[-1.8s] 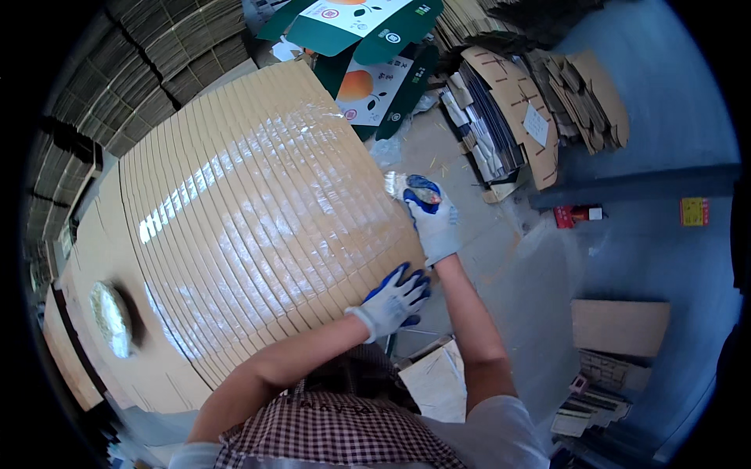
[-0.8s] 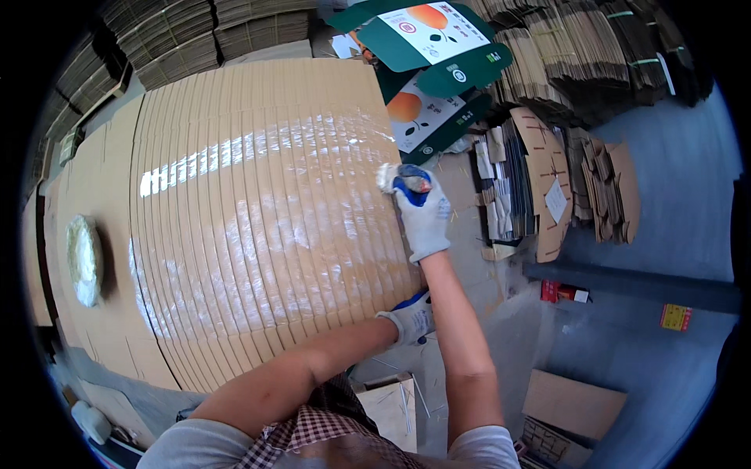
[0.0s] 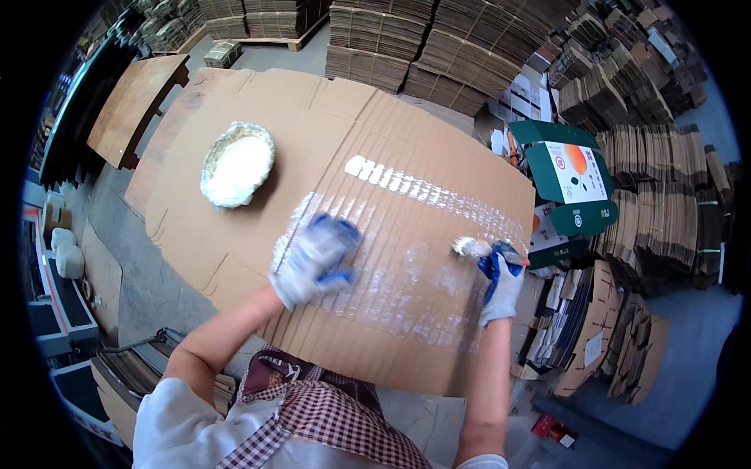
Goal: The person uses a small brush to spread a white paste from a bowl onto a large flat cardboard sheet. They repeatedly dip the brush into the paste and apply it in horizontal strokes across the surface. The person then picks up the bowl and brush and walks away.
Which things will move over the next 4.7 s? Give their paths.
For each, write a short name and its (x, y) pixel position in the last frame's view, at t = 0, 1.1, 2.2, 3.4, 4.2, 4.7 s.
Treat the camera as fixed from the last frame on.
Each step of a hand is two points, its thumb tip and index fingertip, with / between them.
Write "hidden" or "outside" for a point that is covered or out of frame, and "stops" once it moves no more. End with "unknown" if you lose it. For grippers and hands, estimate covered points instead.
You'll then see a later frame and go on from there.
small paste brush: (488, 250) (349, 177) (342, 205) (359, 145) (379, 128) (378, 129)
left hand: (349, 287)/(356, 249) (305, 231)/(309, 207) (309, 232)/(312, 209) stops
right hand: (493, 255)/(499, 245) (343, 181)/(358, 170) (333, 211)/(352, 194) (355, 148)/(368, 140) (372, 131)/(383, 122) (372, 129)/(383, 125)

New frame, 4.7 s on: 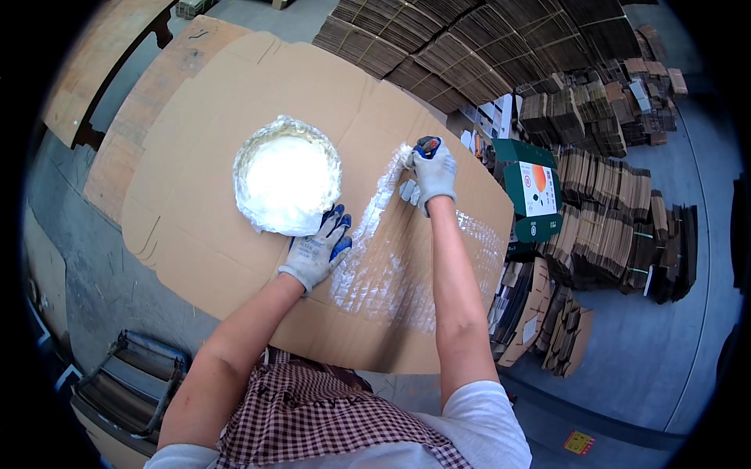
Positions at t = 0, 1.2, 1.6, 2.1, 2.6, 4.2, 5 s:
small paste brush: (420, 149) (450, 181) (444, 170) (477, 201) (432, 202) (399, 226) (400, 194)
right hand: (416, 149)/(424, 145) (440, 179)/(453, 175) (439, 161)/(446, 168) (465, 192)/(473, 196) (423, 206)/(440, 199) (386, 229)/(402, 216) (391, 197)/(407, 185)

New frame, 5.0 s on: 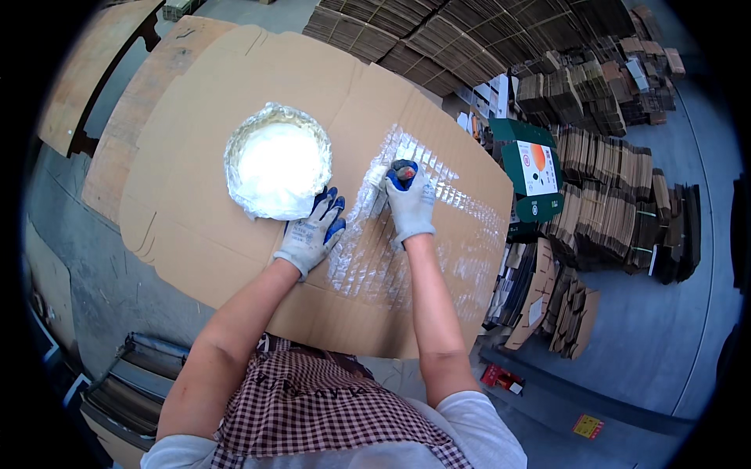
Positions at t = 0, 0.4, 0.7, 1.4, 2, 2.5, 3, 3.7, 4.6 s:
small paste brush: (395, 175) (377, 214) (378, 226) (375, 232) (399, 196) (415, 179) (447, 184) (468, 184) (416, 149)
right hand: (386, 178)/(402, 165) (366, 222)/(381, 206) (371, 231)/(384, 218) (380, 240)/(384, 221) (397, 211)/(398, 192) (412, 198)/(415, 181) (442, 195)/(446, 184) (470, 180)/(476, 185) (413, 151)/(426, 148)

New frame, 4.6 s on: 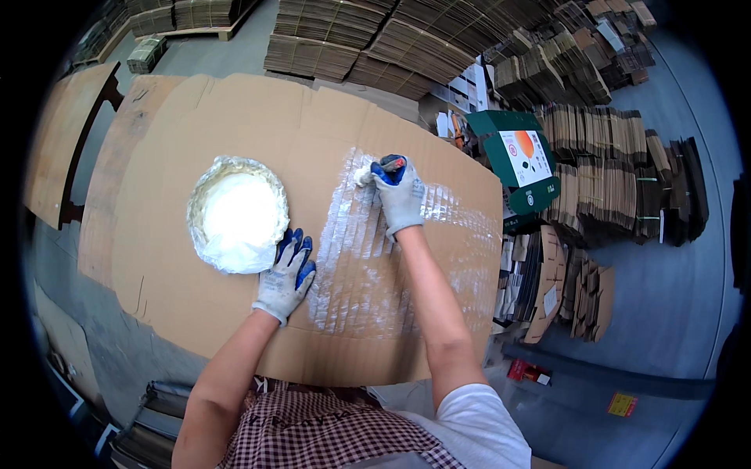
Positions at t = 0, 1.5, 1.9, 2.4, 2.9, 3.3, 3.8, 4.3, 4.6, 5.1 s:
small paste brush: (380, 169) (383, 163) (398, 213) (402, 231) (437, 216) (453, 233) (437, 253) (388, 263) (410, 262) (358, 276)
right hand: (378, 171)/(391, 165) (380, 161)/(395, 156) (396, 213)/(409, 204) (409, 249)/(409, 233) (436, 228)/(437, 217) (446, 237)/(451, 231) (432, 260)/(434, 250) (399, 272)/(401, 257) (403, 274)/(405, 257) (373, 291)/(371, 273)

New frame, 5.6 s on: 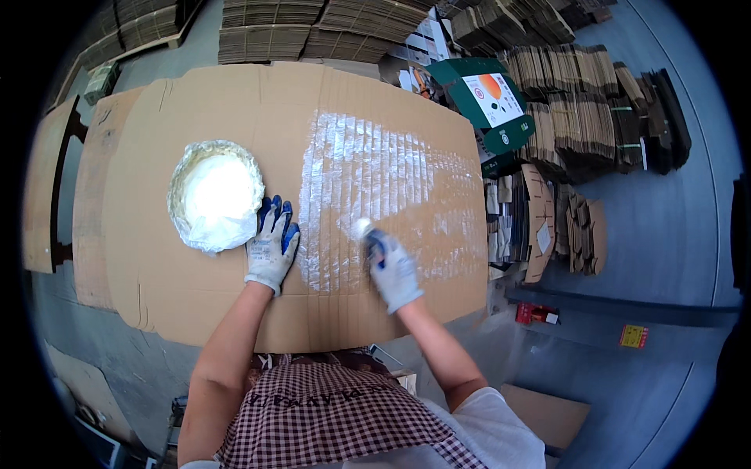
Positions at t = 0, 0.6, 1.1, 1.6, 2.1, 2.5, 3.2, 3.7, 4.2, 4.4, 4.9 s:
small paste brush: (367, 234) (427, 202) (444, 188) (428, 175) (440, 159) (433, 155) (441, 148) (450, 144) (475, 155) (469, 152) (467, 152)
right hand: (384, 244)/(383, 229) (420, 218)/(421, 206) (443, 190)/(445, 183) (432, 180)/(436, 172) (440, 158)/(451, 158) (435, 152)/(446, 156) (442, 143)/(452, 148) (450, 137)/(461, 140) (474, 148)/(484, 151) (470, 147)/(479, 151) (471, 145)/(484, 148)

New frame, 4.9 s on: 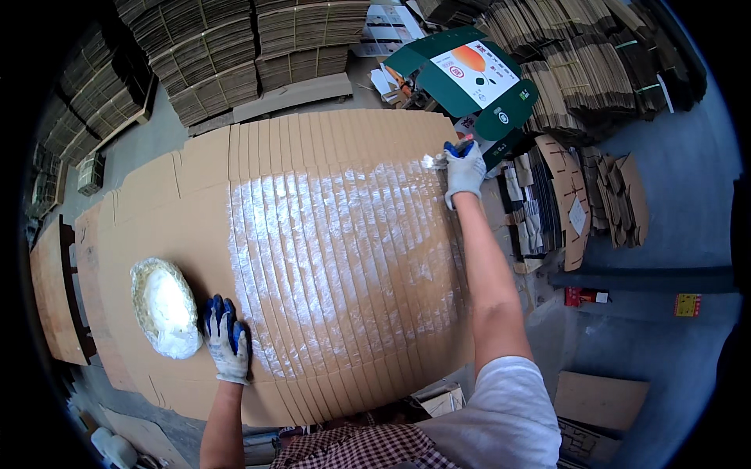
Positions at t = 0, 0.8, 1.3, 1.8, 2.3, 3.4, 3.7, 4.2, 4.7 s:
small paste brush: (447, 155) (464, 152) (472, 155) (485, 164) (469, 176) (423, 183) (291, 213) (335, 173) (332, 166)
right hand: (449, 146)/(469, 143) (462, 146)/(477, 146) (469, 151)/(486, 146) (477, 161)/(496, 155) (465, 178)/(482, 165) (416, 196)/(416, 178) (314, 210)/(298, 195) (350, 183)/(345, 167) (321, 168)/(336, 161)

